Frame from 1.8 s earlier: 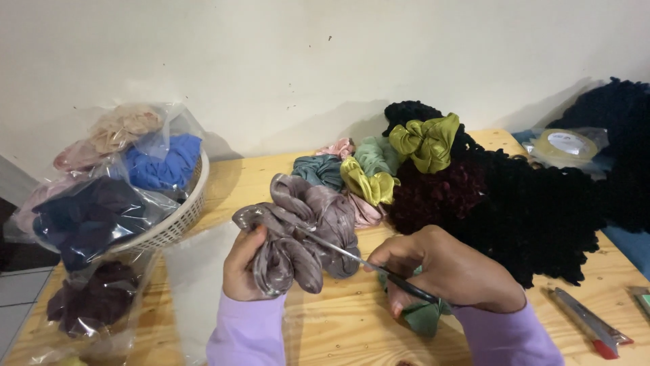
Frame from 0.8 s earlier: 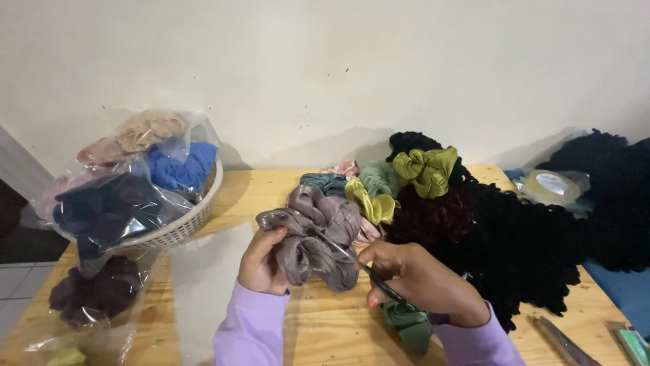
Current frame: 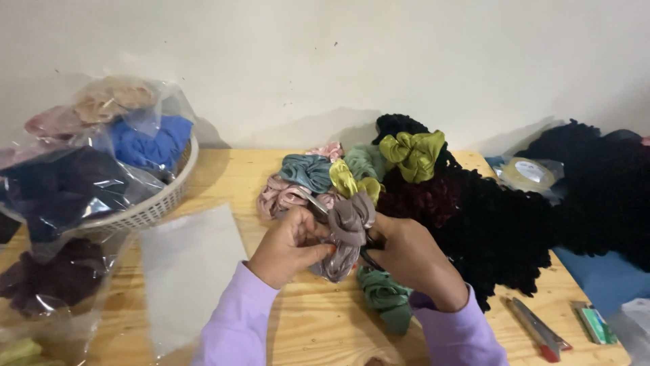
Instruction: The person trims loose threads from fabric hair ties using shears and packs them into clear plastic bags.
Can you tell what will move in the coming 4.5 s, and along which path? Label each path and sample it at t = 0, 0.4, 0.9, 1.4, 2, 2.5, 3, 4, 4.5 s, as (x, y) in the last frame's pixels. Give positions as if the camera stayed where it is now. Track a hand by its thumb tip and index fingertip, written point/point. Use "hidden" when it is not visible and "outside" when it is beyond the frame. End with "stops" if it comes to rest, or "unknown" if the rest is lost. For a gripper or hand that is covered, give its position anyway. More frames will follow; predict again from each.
mauve satin scrunchie: (343, 234) (332, 236) (297, 215) (286, 217) (332, 234) (339, 240) (312, 220) stops
black-handled shears: (350, 230) (355, 241) (358, 216) (357, 242) (378, 185) (388, 184) (376, 199) (369, 256) (375, 250)
left hand: (334, 250)/(315, 230) (344, 252)/(341, 241) (288, 203)/(268, 196) (276, 204)/(263, 201) (333, 238)/(324, 218) (336, 243)/(327, 219) (312, 223)/(318, 199) (310, 222)/(308, 191) (290, 227)/(298, 216)
right hand: (369, 251)/(359, 219) (358, 255)/(353, 223) (356, 251)/(358, 215) (366, 277)/(350, 228) (346, 218)/(359, 191) (361, 210)/(367, 191) (354, 238)/(359, 199) (378, 295)/(355, 266) (394, 294)/(361, 264)

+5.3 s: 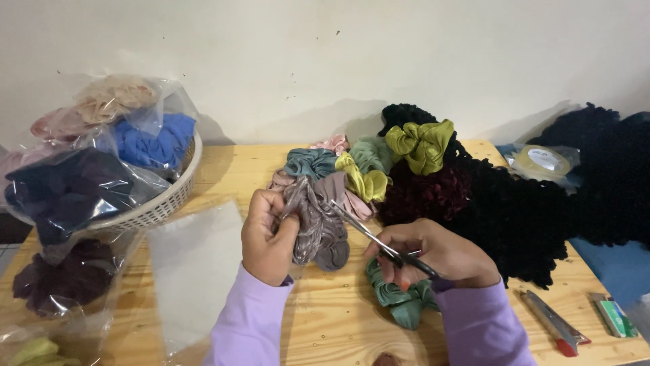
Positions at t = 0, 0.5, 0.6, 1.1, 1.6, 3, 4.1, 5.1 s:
mauve satin scrunchie: (309, 218) (312, 221) (312, 222) (315, 216) (317, 216) (311, 204) stops
black-handled shears: (380, 244) (375, 241) (375, 240) (369, 242) (375, 213) (352, 243) (361, 243) (362, 244)
left hand: (290, 214)/(280, 214) (297, 217)/(296, 183) (296, 218)/(298, 179) (302, 215)/(301, 191) (291, 218)/(302, 199) (285, 200)/(295, 194) (281, 211)/(289, 185) (290, 216)/(295, 187)
right hand: (390, 290)/(371, 262) (382, 279)/(368, 255) (384, 280)/(368, 256) (375, 287)/(362, 249) (371, 263)/(361, 229) (351, 281)/(346, 256) (365, 280)/(357, 257) (365, 282)/(358, 257)

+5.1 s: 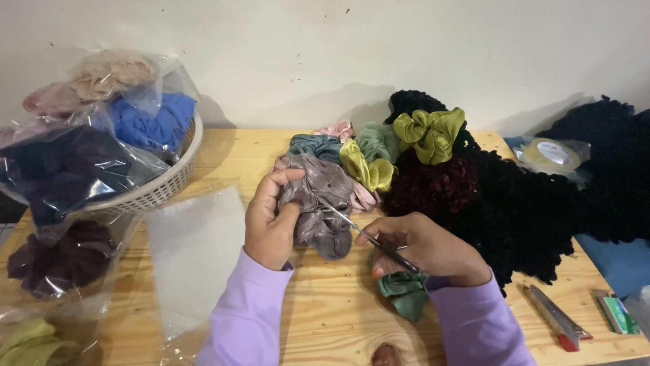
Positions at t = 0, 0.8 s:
mauve satin scrunchie: (317, 197) (351, 225)
black-handled shears: (368, 236) (410, 179)
left hand: (294, 204)/(300, 174) (345, 228)/(342, 182)
right hand: (369, 275)/(363, 248) (375, 218)/(389, 183)

